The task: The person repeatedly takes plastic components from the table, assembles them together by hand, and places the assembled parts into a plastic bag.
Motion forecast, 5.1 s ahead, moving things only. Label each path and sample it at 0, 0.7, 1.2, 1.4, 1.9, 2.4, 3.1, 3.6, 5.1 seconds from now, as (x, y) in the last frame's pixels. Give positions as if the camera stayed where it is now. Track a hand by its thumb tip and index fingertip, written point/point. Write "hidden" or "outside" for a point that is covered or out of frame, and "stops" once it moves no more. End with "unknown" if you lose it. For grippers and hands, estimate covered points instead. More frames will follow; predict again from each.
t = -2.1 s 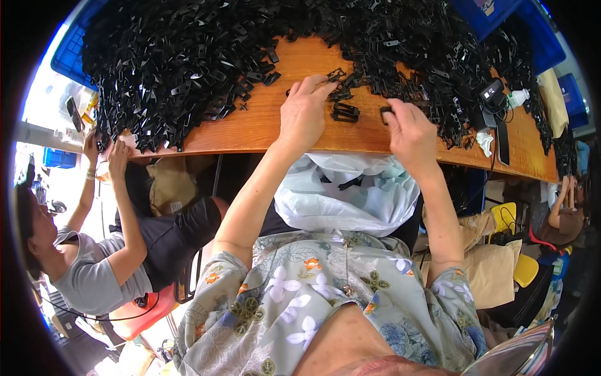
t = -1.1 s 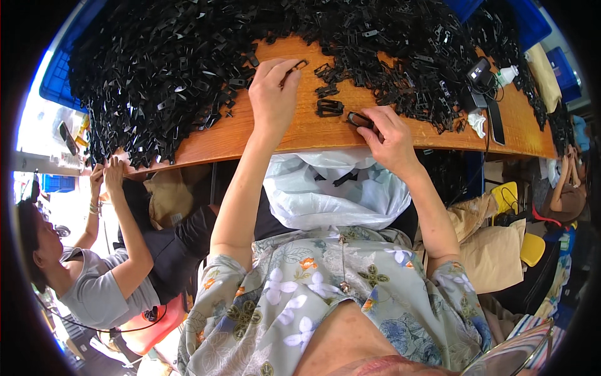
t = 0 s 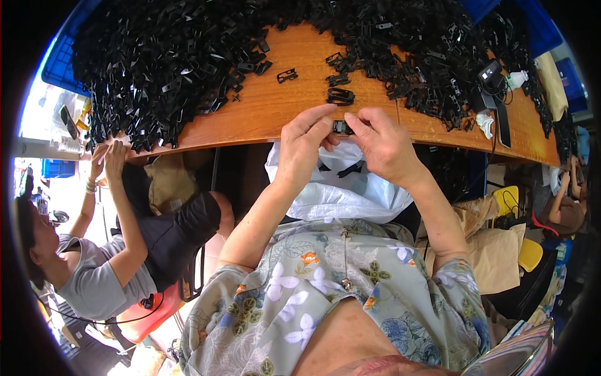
black plastic buckle frame: (347, 127) (372, 106) (368, 106) (369, 106) (367, 107) (369, 107) (362, 128) (347, 147) hidden
black plastic buckle frame: (340, 100) (340, 100) (340, 100) (340, 100) (340, 100) (340, 100) (340, 100) (340, 100) (373, 114)
small black plastic insert: (286, 75) (286, 75) (286, 75) (286, 75) (286, 75) (286, 75) (286, 75) (286, 75) (303, 86)
black plastic buckle lever: hidden hidden (320, 36) (315, 37) (321, 39) (315, 47) (343, 125) (335, 145) hidden
left hand: (331, 120)/(334, 111) (309, 35)/(309, 29) (313, 42)/(314, 31) (310, 48)/(306, 34) (316, 41)/(314, 32) (310, 49)/(307, 40) (341, 109)/(338, 132) (349, 146)/(341, 144) (299, 87)/(297, 76)
right hand: (356, 140)/(352, 119) (379, 109)/(375, 101) (375, 110)/(370, 102) (376, 109)/(372, 100) (374, 110)/(370, 102) (376, 110)/(371, 102) (372, 130)/(368, 122) (361, 154)/(362, 142) (383, 114)/(389, 115)

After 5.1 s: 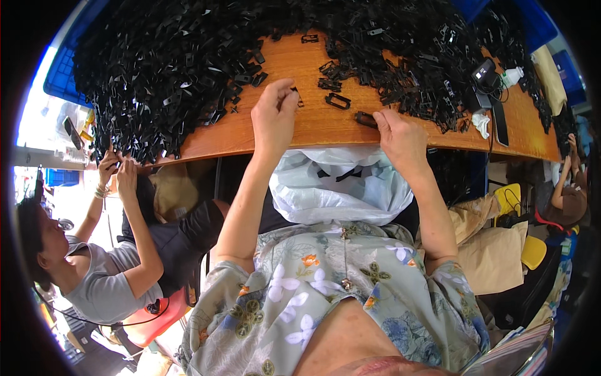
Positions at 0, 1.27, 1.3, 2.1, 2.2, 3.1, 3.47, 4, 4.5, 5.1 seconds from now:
black plastic buckle frame: (366, 119) (360, 127) (367, 125) (358, 119) (350, 126) (351, 143) (348, 146) (340, 157) (338, 166) (333, 140)
black plastic buckle frame: (338, 101) (338, 101) (338, 101) (338, 101) (338, 101) (338, 101) (338, 101) (338, 101) (335, 102) (353, 96)
small black plastic insert: (296, 96) (349, 126) (349, 126) hidden hidden hidden hidden hidden hidden hidden
black plastic buckle lever: hidden hidden hidden (316, 87) (330, 107) (334, 139) (340, 145) hidden hidden hidden
left hand: (292, 97)/(290, 85) (343, 122)/(343, 100) (343, 114)/(344, 93) (299, 92)/(294, 83) (314, 106)/(316, 103) (323, 122)/(328, 136) (333, 133)/(334, 145) (334, 154)/(331, 157) (322, 152)/(328, 152) (310, 124)/(325, 130)
right hand: (376, 118)/(383, 119) (368, 133)/(365, 120) (371, 130)/(370, 118) (368, 120)/(367, 112) (362, 126)/(362, 118) (361, 144)/(364, 139) (358, 146)/(362, 144) (344, 171)/(354, 175) (339, 110)/(345, 95) (344, 143)/(343, 145)

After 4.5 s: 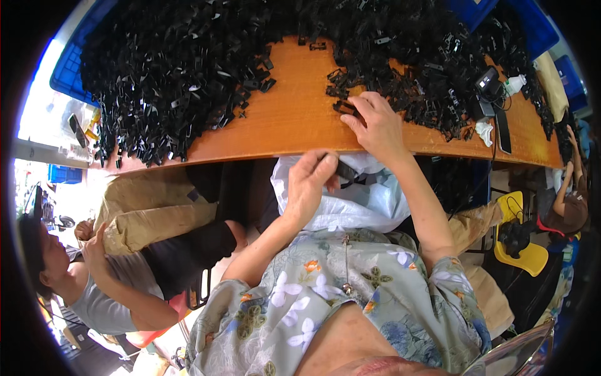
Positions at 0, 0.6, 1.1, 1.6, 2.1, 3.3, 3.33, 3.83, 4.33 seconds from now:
black plastic buckle frame: (346, 171) (341, 145) (352, 172) hidden hidden hidden hidden hidden hidden
black plastic buckle frame: (345, 108) (362, 103) (362, 103) (358, 105) (360, 109) (348, 136) (351, 137) (356, 117) (358, 122)
small black plastic insert: hidden (336, 93) (336, 93) (330, 93) (332, 91) (341, 134) (343, 135) hidden hidden
black plastic buckle lever: hidden hidden hidden hidden hidden hidden hidden (297, 26) (296, 53)
left hand: (330, 157)/(336, 158) (320, 129)/(334, 135) (318, 134)/(322, 131) (328, 98)/(329, 83) (318, 98)/(318, 92) (340, 136)/(335, 124) (342, 137)/(337, 123) (303, 32)/(296, 24) (296, 62)/(294, 50)
right hand: (348, 116)/(354, 102) (353, 148)/(352, 151) (364, 173)/(366, 166) (366, 115)/(363, 101) (366, 111)/(370, 104) (357, 142)/(352, 127) (359, 142)/(354, 129) (364, 120)/(361, 113) (366, 125)/(363, 118)

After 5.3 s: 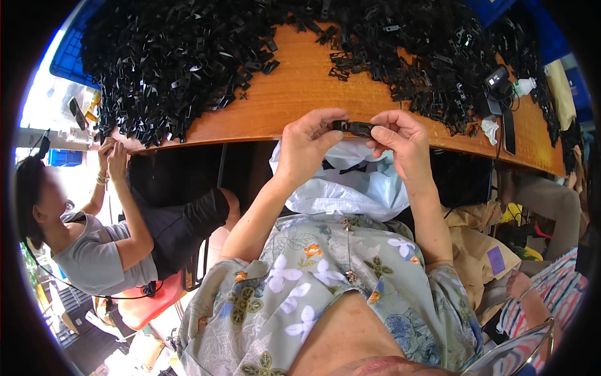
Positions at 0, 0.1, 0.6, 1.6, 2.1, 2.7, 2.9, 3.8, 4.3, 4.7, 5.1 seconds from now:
black plastic buckle frame: (362, 130) (360, 132) (352, 135) (337, 143) hidden hidden hidden hidden hidden hidden hidden
black plastic buckle frame: hidden hidden hidden hidden hidden hidden hidden hidden hidden (380, 63) (355, 96)
small black plastic insert: hidden hidden hidden hidden hidden hidden hidden (325, 67) (335, 66) (336, 67) (309, 73)
left hand: (339, 135)/(342, 115) (339, 137)/(342, 116) (348, 145)/(350, 115) (346, 149)/(356, 129) (349, 93)/(358, 83) (330, 70)/(331, 56) (328, 72)/(330, 58) (327, 70)/(325, 61) (324, 64)/(326, 54) (332, 69)/(335, 60) (315, 74)/(306, 70)
right hand: (374, 128)/(372, 121) (372, 131)/(371, 123) (369, 137)/(369, 131) (364, 109)/(365, 118) (378, 90)/(380, 91) (390, 51)/(391, 48) (408, 59)/(408, 54) (439, 71)/(439, 75) (400, 43)/(391, 40) (379, 72)/(376, 51) (356, 102)/(355, 87)

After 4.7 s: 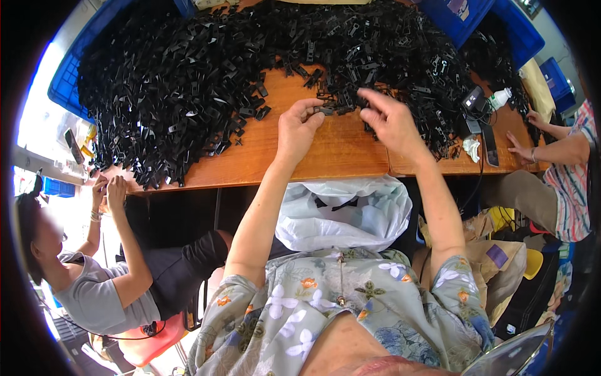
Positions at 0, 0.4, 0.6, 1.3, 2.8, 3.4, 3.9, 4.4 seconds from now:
black plastic buckle frame: (364, 103) (343, 136) (345, 134) (339, 147) (346, 153) (352, 141) (353, 143) (344, 164)
small black plastic insert: (324, 110) (299, 117) (287, 125) (313, 140) (338, 150) hidden hidden hidden
black plastic buckle lever: hidden hidden hidden hidden hidden (294, 60) (306, 126) (327, 161)
left hand: (321, 112)/(322, 103) (305, 118)/(296, 114) (295, 129)/(290, 118) (304, 136)/(304, 140) (336, 155)/(333, 138) (295, 67)/(289, 55) (306, 134)/(302, 112) (329, 170)/(327, 152)
right hand: (364, 112)/(360, 91) (345, 142)/(342, 128) (352, 136)/(350, 118) (349, 152)/(350, 138) (354, 157)/(350, 147) (359, 143)/(356, 135) (363, 145)/(358, 138) (354, 163)/(352, 158)

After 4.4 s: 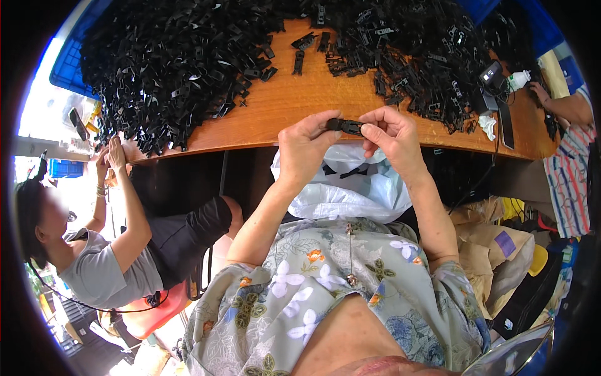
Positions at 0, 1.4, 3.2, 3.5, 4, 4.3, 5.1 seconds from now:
black plastic buckle frame: (352, 127) (355, 140) hidden hidden hidden hidden hidden
black plastic buckle lever: (334, 124) (344, 136) hidden hidden hidden hidden hidden
black plastic buckle frame: hidden hidden (388, 103) (378, 103) (372, 104) (362, 105) (362, 105)
small black plastic insert: hidden hidden hidden (368, 97) (347, 90) (342, 86) (344, 77)
left hand: (336, 133)/(335, 114) (329, 122)/(345, 124) (363, 111)/(363, 102) (368, 92)/(367, 96) (340, 77)/(350, 78) (341, 94)/(349, 75) (342, 88)/(348, 69)
right hand: (363, 127)/(360, 121) (373, 138)/(369, 157) (399, 103)/(388, 99) (390, 103)/(381, 101) (380, 101)/(378, 102) (385, 87)/(388, 88) (391, 46)/(391, 45)

